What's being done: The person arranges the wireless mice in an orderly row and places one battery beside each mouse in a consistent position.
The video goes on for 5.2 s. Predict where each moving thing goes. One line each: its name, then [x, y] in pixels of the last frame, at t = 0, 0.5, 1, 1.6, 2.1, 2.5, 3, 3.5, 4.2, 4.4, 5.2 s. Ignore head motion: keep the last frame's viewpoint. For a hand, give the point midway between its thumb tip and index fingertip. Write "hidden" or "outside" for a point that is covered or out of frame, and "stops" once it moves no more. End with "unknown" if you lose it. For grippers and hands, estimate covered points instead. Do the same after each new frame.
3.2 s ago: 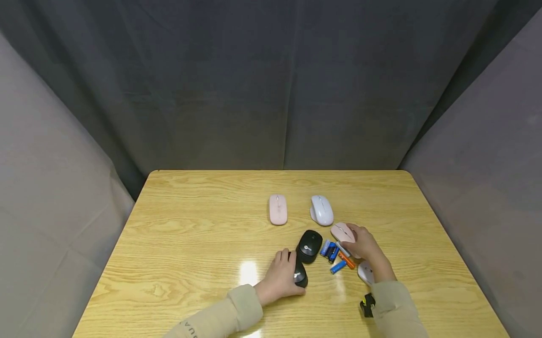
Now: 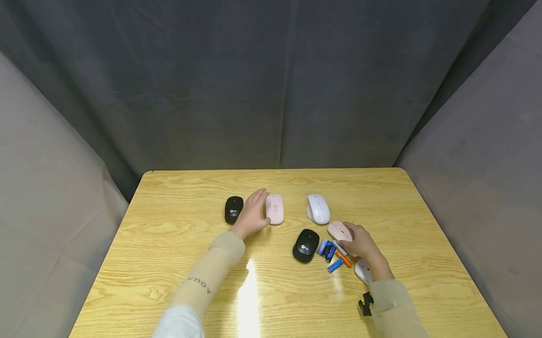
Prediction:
black wireless mouse: [306, 245] [306, 245] [308, 245] [309, 244] [308, 244] [297, 238] [257, 231] [234, 242] [233, 246] stops
pink wireless mouse: [342, 235] [342, 235] [342, 235] [342, 235] [342, 235] [342, 235] [342, 235] [342, 235] [342, 235] [342, 235] [337, 222]
left hand: [277, 205] [310, 228] [318, 242] [317, 243] [317, 244] [306, 237] [270, 231] [247, 240] [246, 245] stops

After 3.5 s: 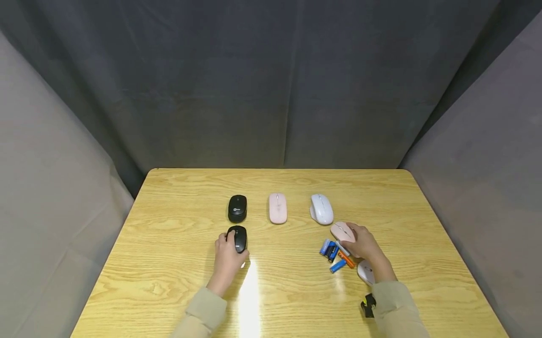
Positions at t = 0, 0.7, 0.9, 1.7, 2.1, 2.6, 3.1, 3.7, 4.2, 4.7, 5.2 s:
pink wireless mouse: [346, 236] [346, 236] [345, 236] [340, 222] [318, 225] [292, 239] [282, 245] stops
right hand: [350, 231] [350, 231] [350, 232] [347, 219] [324, 222] [300, 233] [290, 239] [289, 239] [289, 237] [300, 235] [322, 244]

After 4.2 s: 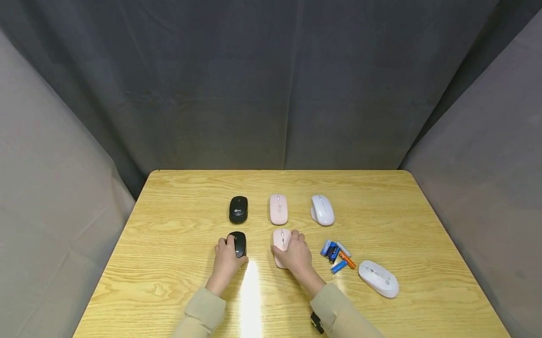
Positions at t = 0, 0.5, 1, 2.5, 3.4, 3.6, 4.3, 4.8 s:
bunch of batteries: [337, 256] [337, 256] [337, 256] [330, 250] [340, 245] [342, 243] [354, 235] [363, 235]
right hand: [290, 238] [301, 236] [323, 244] [328, 250] [334, 237] [337, 233] [350, 223] [359, 222]

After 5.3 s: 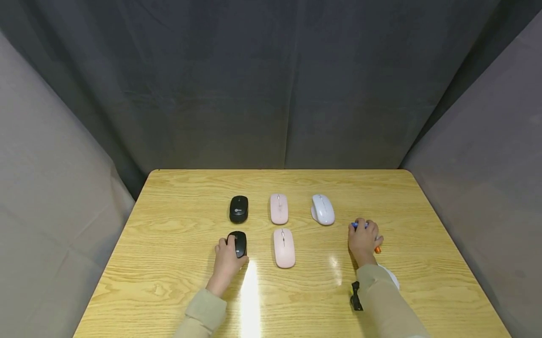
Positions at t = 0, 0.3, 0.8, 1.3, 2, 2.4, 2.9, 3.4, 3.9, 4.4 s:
white wireless mouse: [390, 278] [390, 278] [390, 278] [390, 278] [375, 276] [374, 276] [360, 253] [342, 240] [330, 247] [330, 251]
right hand: [359, 222] [359, 221] [356, 215] [360, 224] [373, 270] [374, 269] [363, 248] [348, 235] [337, 241] [336, 244]

